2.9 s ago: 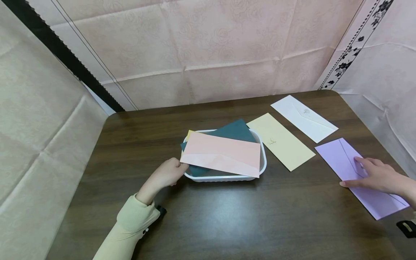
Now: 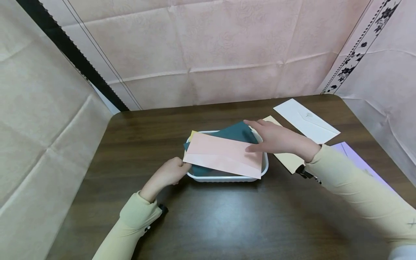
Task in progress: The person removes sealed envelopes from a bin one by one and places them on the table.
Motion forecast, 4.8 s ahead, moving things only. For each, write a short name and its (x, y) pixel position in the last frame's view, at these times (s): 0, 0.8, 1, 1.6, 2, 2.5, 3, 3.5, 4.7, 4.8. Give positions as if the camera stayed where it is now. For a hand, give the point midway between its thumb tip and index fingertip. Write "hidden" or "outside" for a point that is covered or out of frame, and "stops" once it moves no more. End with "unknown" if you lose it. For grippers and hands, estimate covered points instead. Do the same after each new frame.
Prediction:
pink envelope: (224, 155) (224, 155) (222, 155) (222, 156) (222, 156) (223, 155) (224, 150) (226, 148) (269, 157) (271, 158)
right hand: (244, 135) (218, 155) (216, 157) (214, 158) (214, 157) (215, 157) (216, 152) (219, 150) (260, 158) (263, 160)

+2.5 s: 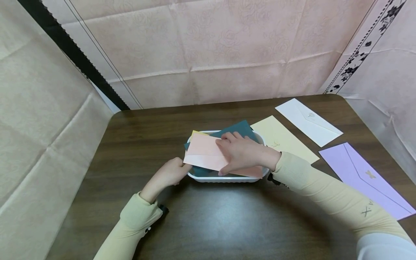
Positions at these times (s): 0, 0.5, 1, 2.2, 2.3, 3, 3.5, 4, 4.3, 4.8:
pink envelope: (224, 155) (225, 150) (227, 149) (271, 158) (274, 159) (287, 176) (292, 192) (299, 196) (301, 199) (305, 200)
right hand: (216, 157) (217, 152) (220, 151) (262, 159) (265, 161) (279, 179) (283, 195) (288, 200) (291, 202) (293, 203)

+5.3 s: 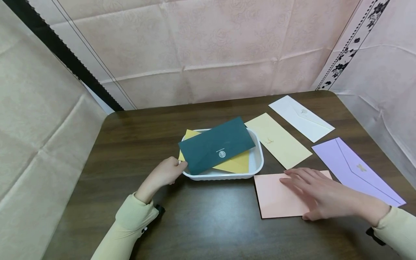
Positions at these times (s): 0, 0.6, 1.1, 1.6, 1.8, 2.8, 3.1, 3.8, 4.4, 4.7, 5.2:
right hand: (290, 198) (290, 195) (288, 193) (289, 193) (287, 192) (285, 190) (283, 181) (273, 154) (256, 143) (250, 143) (239, 145)

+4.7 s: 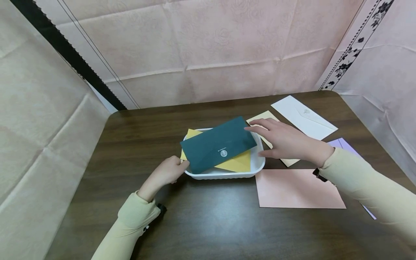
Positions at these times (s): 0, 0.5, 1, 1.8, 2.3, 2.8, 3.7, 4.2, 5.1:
dark green envelope: (218, 144) (218, 144) (218, 144) (218, 145) (218, 145) (218, 145) (218, 144) (217, 137) (219, 113)
right hand: (251, 142) (240, 145) (228, 149) (221, 150) (220, 150) (221, 150) (220, 148) (220, 142) (221, 120)

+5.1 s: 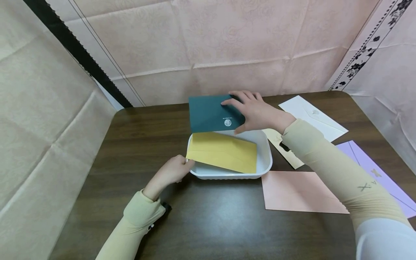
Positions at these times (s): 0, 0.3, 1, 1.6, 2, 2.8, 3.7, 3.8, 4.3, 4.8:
dark green envelope: (226, 113) (226, 109) (220, 105) (200, 105) (192, 102) (182, 106) (183, 115) (183, 117) (184, 120) (184, 121)
right hand: (228, 120) (229, 115) (221, 111) (200, 110) (193, 107) (183, 111) (182, 118) (183, 119) (184, 122) (185, 124)

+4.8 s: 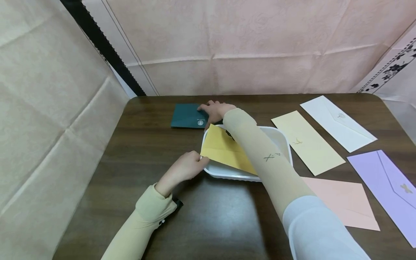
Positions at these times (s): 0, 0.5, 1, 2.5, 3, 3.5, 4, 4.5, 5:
right hand: (199, 119) (199, 121) (199, 122) (206, 111) (216, 108) (225, 109) (225, 115) (226, 122) (230, 129)

